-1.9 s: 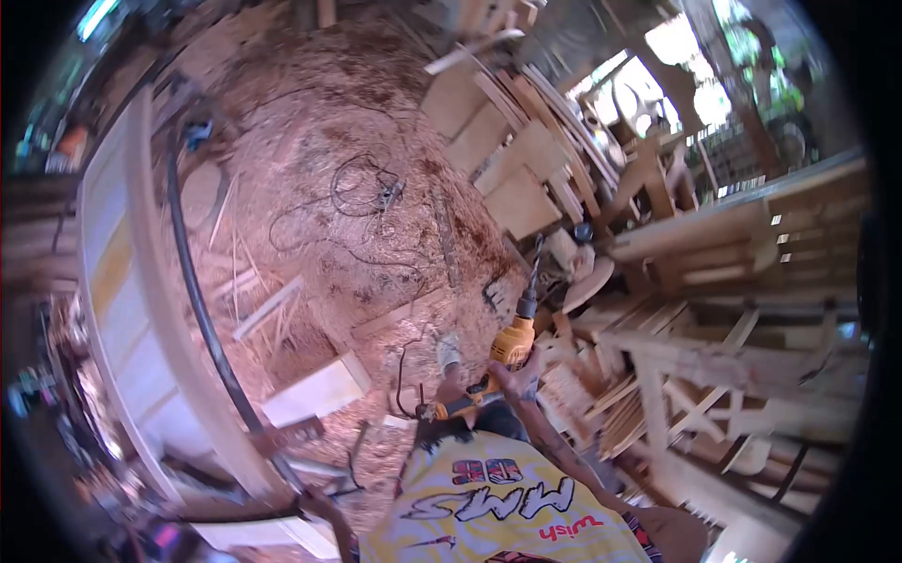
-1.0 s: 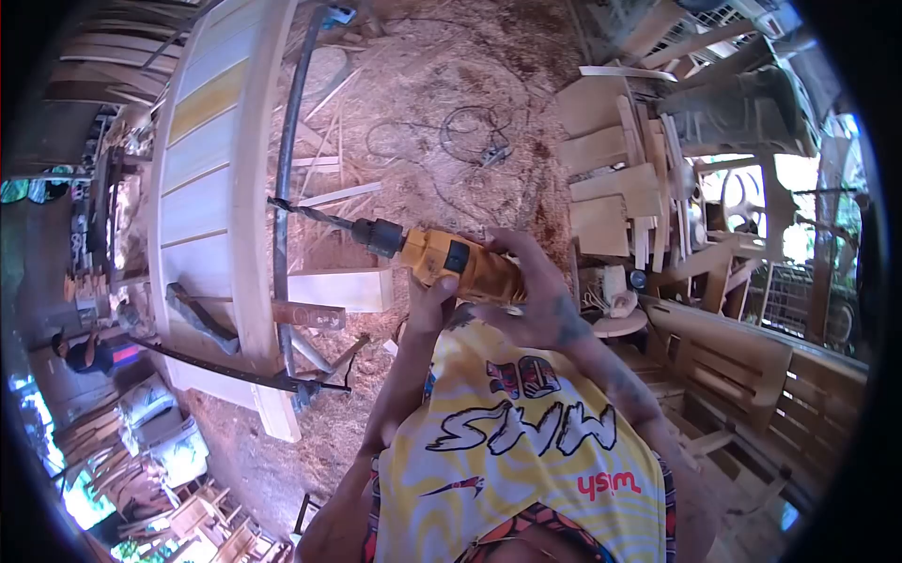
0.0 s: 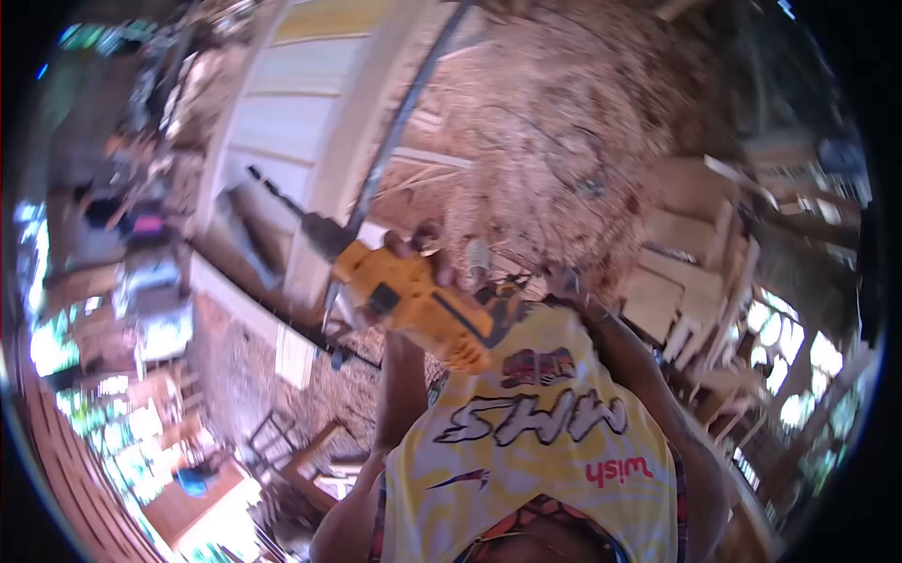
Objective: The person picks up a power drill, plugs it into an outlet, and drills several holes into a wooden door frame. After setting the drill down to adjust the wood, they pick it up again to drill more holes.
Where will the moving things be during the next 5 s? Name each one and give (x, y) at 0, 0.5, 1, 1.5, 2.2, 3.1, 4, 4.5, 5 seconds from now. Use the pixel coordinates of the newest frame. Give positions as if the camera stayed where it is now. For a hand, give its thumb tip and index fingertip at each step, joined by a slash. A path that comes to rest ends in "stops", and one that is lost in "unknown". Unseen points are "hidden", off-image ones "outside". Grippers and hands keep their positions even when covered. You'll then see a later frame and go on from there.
yellow and black corded power drill: (406, 301) (353, 284) (394, 411) (193, 515) (455, 415) (471, 498) (423, 140) (552, 182) (543, 169)
left hand: (371, 339)/(406, 258) (304, 287)/(352, 248) (313, 384)/(327, 373) outside/(192, 556) (375, 402)/(451, 351) (443, 377)/(495, 372) (406, 108)/(431, 116) (547, 170)/(549, 181) (538, 156)/(542, 168)
right hand: (539, 269)/(538, 263) (546, 250)/(542, 243) (584, 253)/(586, 245) (594, 304)/(596, 300) (572, 371)/(561, 347) (585, 319)/(584, 319) (726, 255)/(719, 261) (575, 189)/(579, 191) (589, 183)/(591, 181)

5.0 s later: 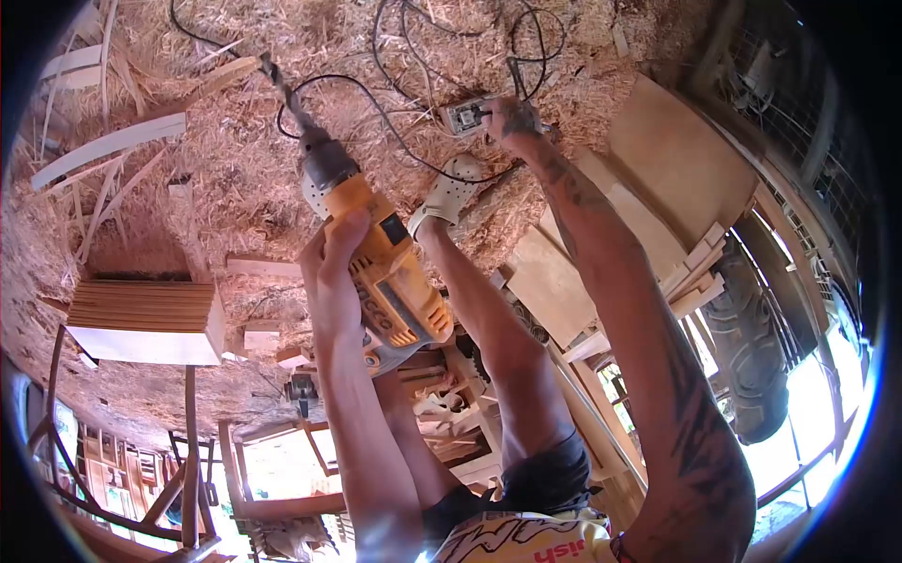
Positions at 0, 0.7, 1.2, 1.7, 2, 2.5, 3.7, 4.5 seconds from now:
yellow and black corded power drill: (383, 263) (382, 221) (393, 210) (394, 206) (396, 287) outside outside outside
left hand: (356, 213)/(372, 216) (348, 168)/(369, 170) (367, 155)/(378, 159) (374, 146)/(384, 154) (351, 253)/(384, 220) unknown
right hand: (482, 117)/(485, 109) (486, 124)/(480, 113) (473, 125)/(475, 116) (454, 126)/(453, 114) (460, 161)/(454, 142) outside outside outside

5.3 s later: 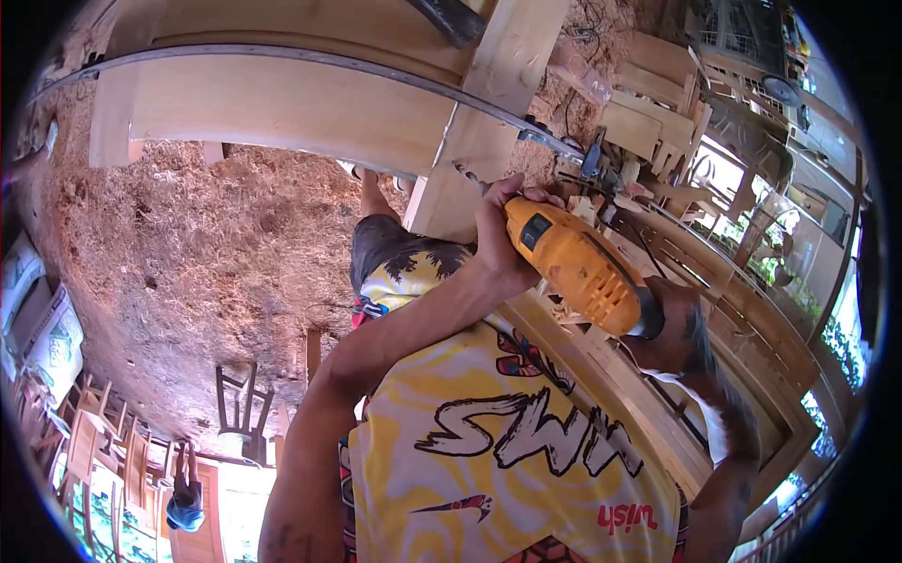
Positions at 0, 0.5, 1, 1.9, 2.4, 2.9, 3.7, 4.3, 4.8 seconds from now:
left hand: (514, 176)/(531, 200) (596, 328)/(585, 234) (622, 323)/(612, 226) (595, 252)/(605, 232) (598, 263)/(608, 235) (594, 269)/(608, 236) (603, 269)/(613, 231) (607, 258)/(613, 239) (603, 236)/(610, 220)

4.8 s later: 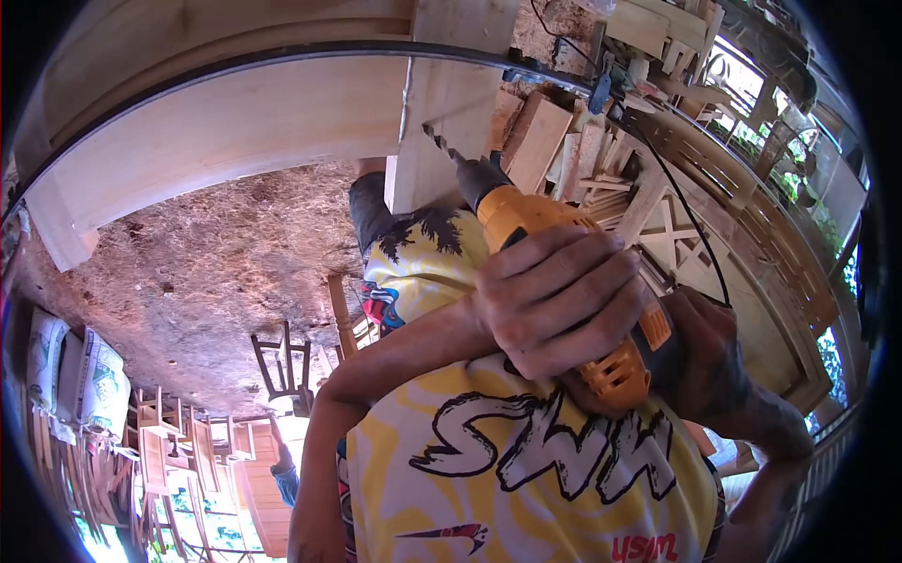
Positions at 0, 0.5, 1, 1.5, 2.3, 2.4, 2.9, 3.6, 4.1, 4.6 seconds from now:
yellow and black corded power drill: (567, 284) (559, 281) (541, 267) (541, 250) (545, 243) (546, 245) (529, 229) (509, 215) (601, 293) (660, 236)
left hand: (619, 296)/(632, 284) (609, 291)/(618, 278) (590, 276)/(595, 264) (580, 263)/(579, 252) (557, 227)/(548, 232) (559, 230)/(548, 230) (592, 265)/(518, 208) (580, 261)/(500, 215) (658, 391)/(666, 319) (727, 353)/(733, 236)
right hand: (635, 358)/(660, 319) (641, 350)/(654, 306) (642, 329)/(655, 298) (644, 312)/(653, 272) (659, 274)/(653, 223) (655, 272)/(646, 218) (633, 208)/(595, 167) (613, 189)/(584, 153) (699, 338)/(710, 299) (713, 303)/(731, 258)

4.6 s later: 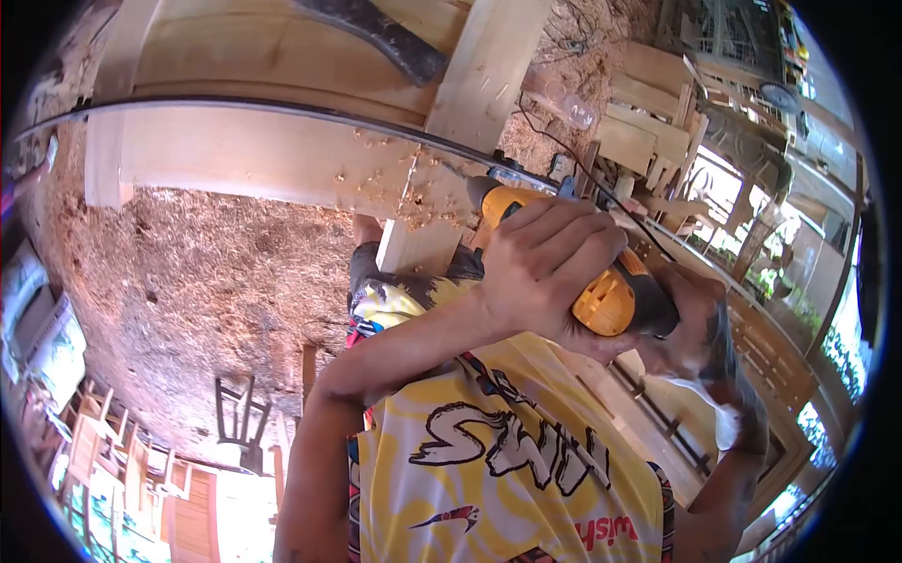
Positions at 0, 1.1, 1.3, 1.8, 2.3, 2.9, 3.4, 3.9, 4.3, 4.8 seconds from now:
yellow and black corded power drill: (571, 256) (565, 235) (566, 235) (568, 234) (566, 229) (569, 230) (559, 232) (546, 234) (542, 224) (538, 215)
left hand: (635, 332)/(615, 234) (642, 309)/(612, 205) (643, 307)/(614, 202) (647, 311)/(616, 204) (647, 304)/(613, 194) (660, 281)/(618, 190) (647, 270)/(610, 193) (587, 230)/(589, 204) (582, 223)/(580, 198) (570, 216)/(569, 199)
right hand: (633, 321)/(642, 279) (638, 305)/(643, 263) (638, 311)/(643, 267) (638, 311)/(644, 268) (640, 302)/(644, 270) (635, 311)/(651, 275) (636, 320)/(646, 272) (623, 306)/(637, 255) (627, 296)/(630, 234) (621, 275)/(630, 222)

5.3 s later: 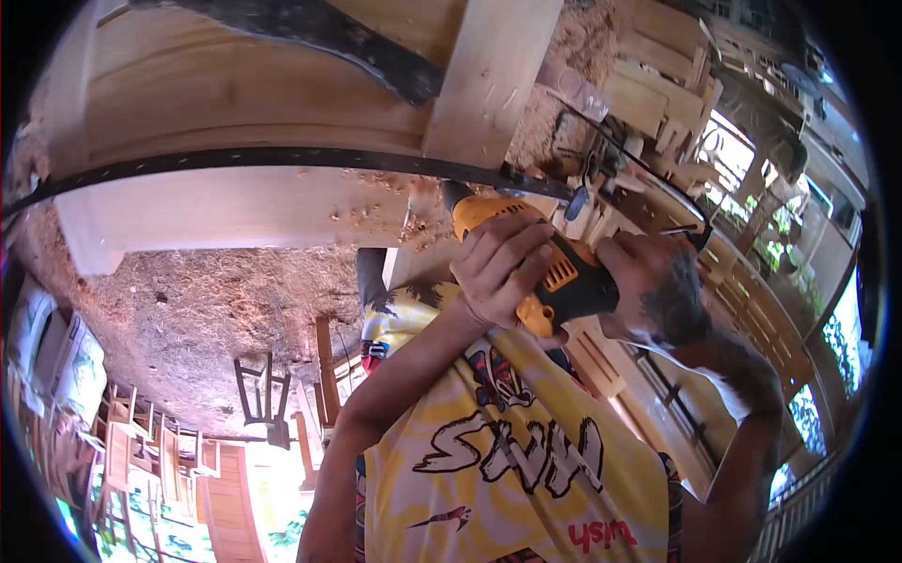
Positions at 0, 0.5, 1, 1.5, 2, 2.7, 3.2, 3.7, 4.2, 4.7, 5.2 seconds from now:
yellow and black corded power drill: (524, 258) (581, 348) (538, 419) (127, 453) (49, 419) hidden hidden hidden hidden hidden hidden
left hand: (576, 326)/(547, 250) (634, 434)/(637, 368) (587, 505)/(568, 480) (189, 558)/(124, 511) unknown
right hand: (605, 300)/(607, 259) (652, 397)/(670, 362) (589, 448)/(620, 416) (213, 515)/(186, 503) (100, 470)/(73, 446) unknown

